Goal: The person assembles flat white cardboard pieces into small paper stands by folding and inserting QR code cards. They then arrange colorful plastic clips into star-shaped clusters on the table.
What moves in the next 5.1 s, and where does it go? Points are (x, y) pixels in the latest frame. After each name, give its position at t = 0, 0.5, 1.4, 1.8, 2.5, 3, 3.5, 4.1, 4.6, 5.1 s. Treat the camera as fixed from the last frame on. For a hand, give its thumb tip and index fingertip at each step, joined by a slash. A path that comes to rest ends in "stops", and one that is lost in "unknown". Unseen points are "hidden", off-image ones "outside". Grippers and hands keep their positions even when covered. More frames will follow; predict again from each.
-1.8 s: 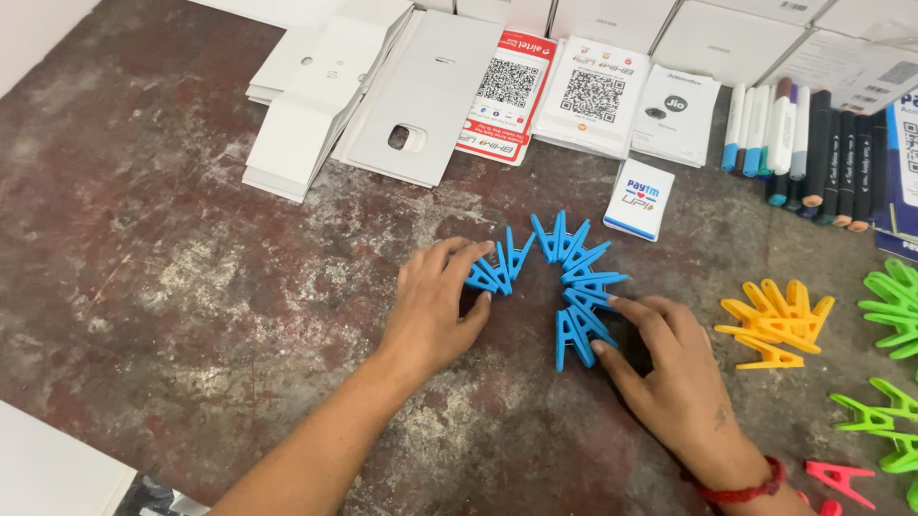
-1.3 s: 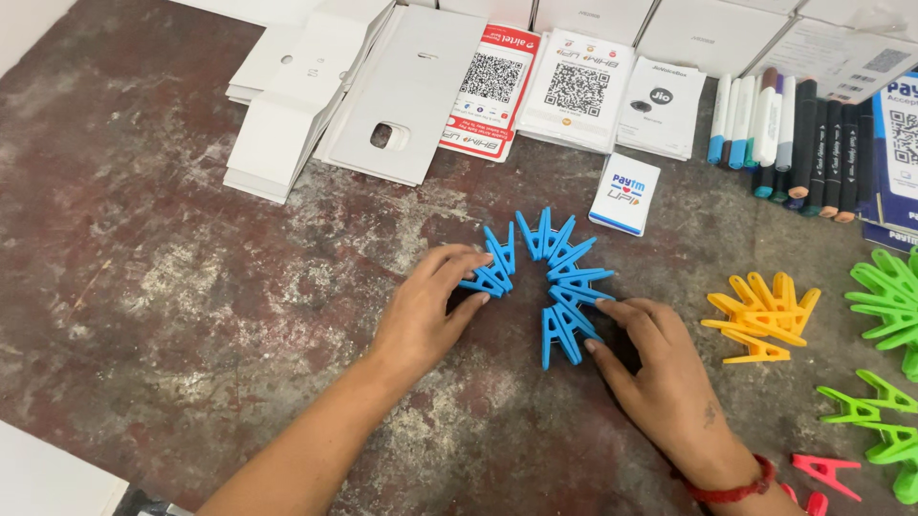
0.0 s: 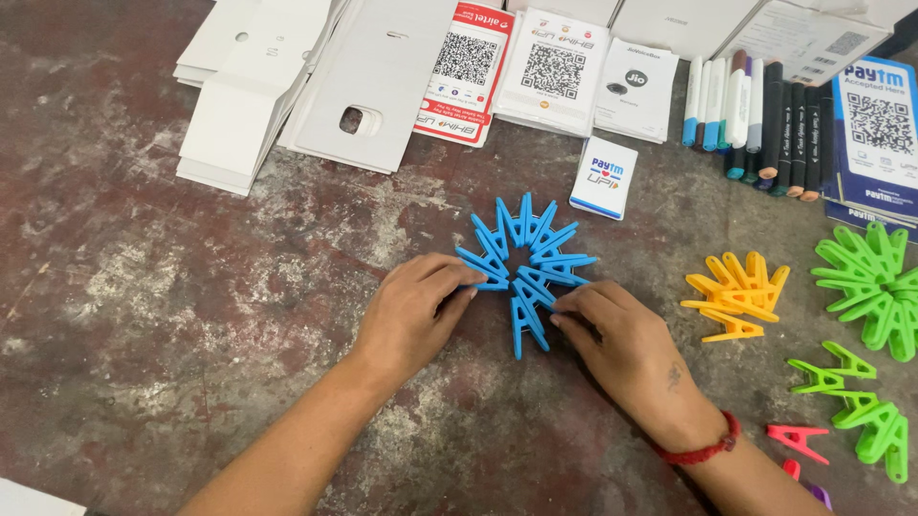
blue plastic clip cluster: (524, 265) (526, 267) (526, 264) (525, 261) (528, 259) (530, 258) (532, 254) (512, 248) (493, 234) (485, 197)
left hand: (473, 294)/(479, 277) (484, 286)/(497, 207) (460, 290)/(482, 227) (469, 293)/(490, 243) (517, 358)/(511, 246) (513, 346)/(509, 244) (514, 342)/(508, 245) (400, 222)/(431, 199) (392, 215)/(432, 203) (390, 213)/(435, 205)
right hand: (559, 323)/(562, 306) (516, 355)/(558, 239) (528, 317)/(569, 238) (546, 317)/(578, 242) (571, 314)/(582, 241) (572, 314)/(580, 242) (573, 312)/(578, 243) (487, 320)/(493, 215) (475, 276)/(479, 198) (468, 226)/(474, 162)

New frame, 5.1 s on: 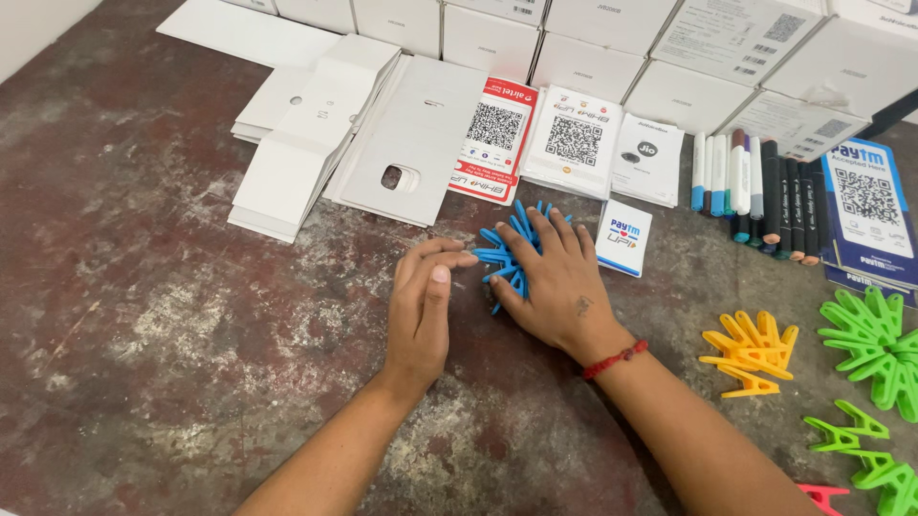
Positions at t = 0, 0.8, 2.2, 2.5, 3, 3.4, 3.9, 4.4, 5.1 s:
blue plastic clip cluster: (509, 255) (519, 237) (536, 239) stops
yellow plastic clip cluster: (750, 351) (750, 351) (779, 364) (708, 365) (691, 359) stops
left hand: (435, 270)/(471, 263) (444, 271)/(474, 267) (735, 401)/(775, 352) (646, 426)/(700, 358) (632, 413)/(629, 384) (623, 398)/(616, 383) (626, 406)/(615, 369) (621, 407)/(625, 371) (618, 406)/(628, 371)
right hand: (495, 282)/(502, 224) (514, 266)/(527, 209) (853, 388)/(849, 372) (830, 397)/(813, 377) (744, 389)/(733, 375) (722, 395)/(719, 380) (713, 396)/(709, 380) stops

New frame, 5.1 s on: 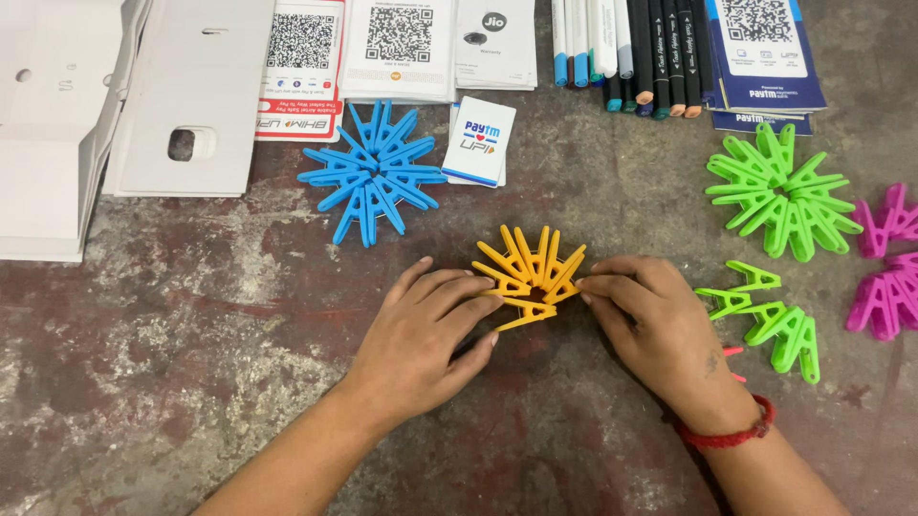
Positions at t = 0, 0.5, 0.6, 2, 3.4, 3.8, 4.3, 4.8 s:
yellow plastic clip cluster: (532, 274) (528, 271) (529, 271) (493, 301) (493, 301) (484, 290) (522, 248) (528, 141)
left hand: (489, 340)/(494, 300) (490, 339)/(495, 298) (490, 338)/(495, 298) (435, 290)/(443, 263) (442, 288)/(450, 268) (439, 288)/(450, 266) (436, 288)/(448, 272) (438, 289)/(452, 276)
right hand: (590, 303)/(587, 285) (562, 341)/(554, 317) (558, 343)/(548, 317) (487, 218)/(508, 141) (479, 186)/(469, 125) (494, 324)/(465, 235) (521, 257)/(522, 185) (526, 146)/(542, 86)

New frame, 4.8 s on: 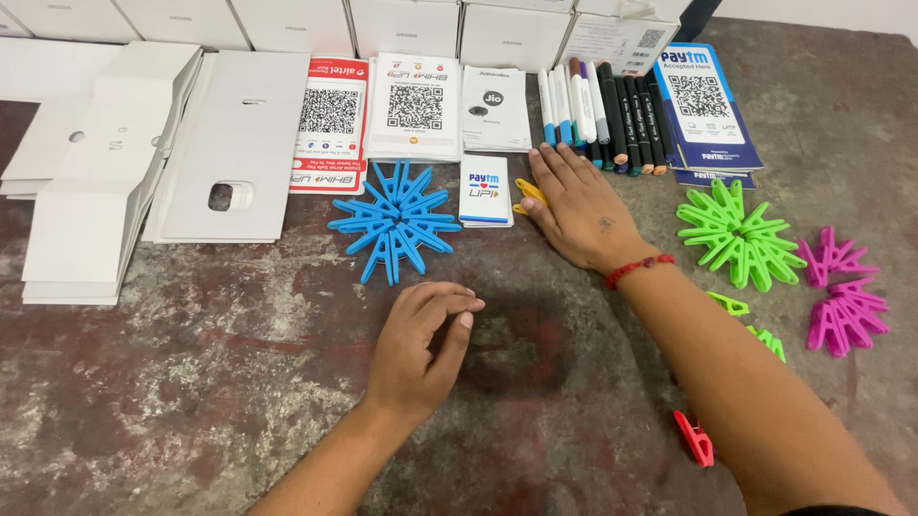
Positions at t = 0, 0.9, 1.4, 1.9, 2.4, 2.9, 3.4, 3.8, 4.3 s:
yellow plastic clip cluster: (529, 196) (562, 199) stops
large green clip star: (739, 235) (739, 235) (739, 235) (739, 235) (741, 237) (733, 236) (707, 231) (676, 223) (692, 218)
pair of green clips: (770, 344) (770, 344) (770, 344) (782, 341) (802, 337) (795, 341) (787, 346) (783, 346) (792, 346)
left hand: (465, 316)/(476, 304) (471, 320)/(477, 309) (480, 334)/(489, 319) (606, 371)/(618, 329) (802, 288)/(805, 233) (776, 284)/(782, 227) (746, 274)/(750, 222) (713, 268)/(716, 217) (729, 261)/(732, 214)
right hand: (527, 201)/(537, 154) (755, 420)/(768, 379) (798, 346)/(805, 330) (777, 356)/(785, 321) (762, 355)/(789, 312) (743, 373)/(757, 324) stops

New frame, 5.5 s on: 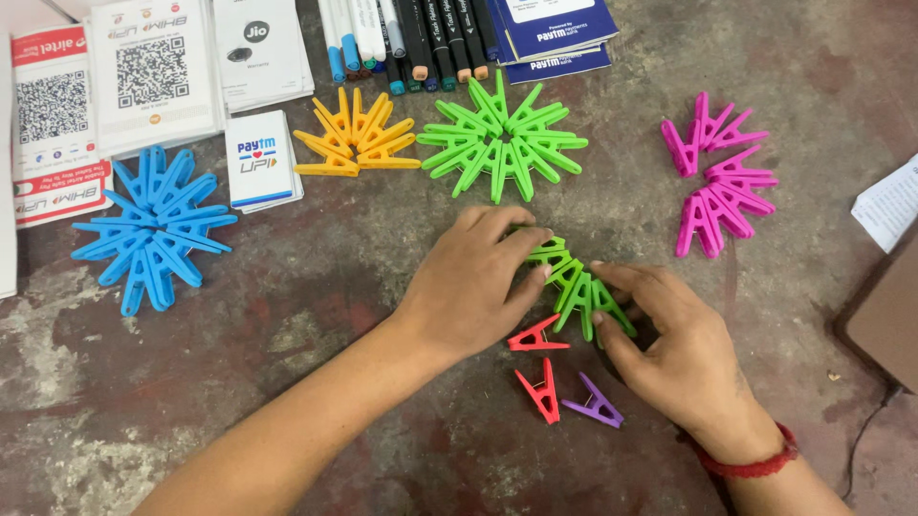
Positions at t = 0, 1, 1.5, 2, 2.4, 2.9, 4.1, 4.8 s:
three lime green clips: (552, 262) (558, 276) (516, 288) (496, 292) (493, 300) (490, 313) (271, 275) (268, 229)
pair of green clips: (595, 302) (612, 299) (607, 300) (603, 306) (602, 308) (585, 309) (373, 252) (355, 225)
left hand: (547, 277)/(545, 236) (553, 317)/(555, 246) (515, 325)/(531, 250) (498, 335)/(499, 252) (495, 349)/(503, 262) (496, 355)/(505, 263) (312, 312)/(278, 270) (303, 266)/(282, 261)
right hand: (600, 320)/(599, 268) (627, 321)/(618, 276) (636, 322)/(613, 295) (604, 353)/(630, 293) (604, 356)/(620, 277) (605, 350)/(622, 271) (412, 287)/(424, 254) (387, 258)/(400, 245)

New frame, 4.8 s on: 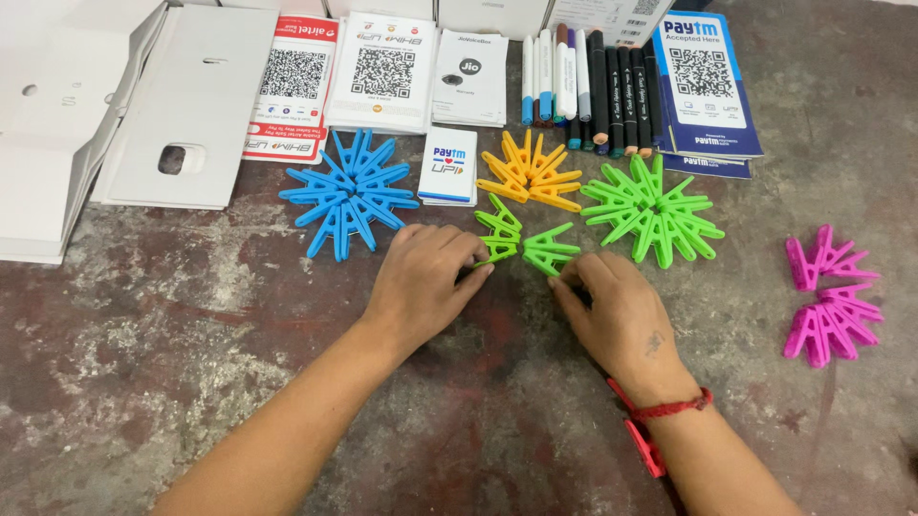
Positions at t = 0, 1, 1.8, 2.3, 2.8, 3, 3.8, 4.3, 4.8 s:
pair of green clips: (549, 249) (551, 227) stops
pinkish red plastic clip: (618, 393) (618, 393) (618, 393) (618, 393) (618, 393) (618, 393) (572, 374) (545, 347) (537, 322)
red plastic clip: (645, 450) (645, 450) (645, 450) (645, 450) (645, 450) (645, 450) (601, 388) (576, 354) (560, 316)
purple plastic clip: (696, 473) (696, 473) (696, 473) (696, 473) (696, 473) (696, 473) (693, 459) (691, 451) (584, 343)
left hand: (488, 270)/(476, 261) (490, 280)/(502, 261) (497, 290)/(509, 267) (496, 289)/(509, 265) (493, 293)/(508, 268) (498, 293)/(509, 278) (527, 366)/(538, 324) (529, 366)/(539, 336) (533, 357)/(535, 325)
right hand: (555, 285)/(570, 277) (549, 297)/(547, 262) (557, 297)/(557, 264) (556, 298)/(557, 267) (586, 283)/(583, 266) (746, 277)/(726, 267) (585, 401)/(584, 360) (669, 471)/(690, 411) (588, 376)/(598, 348)

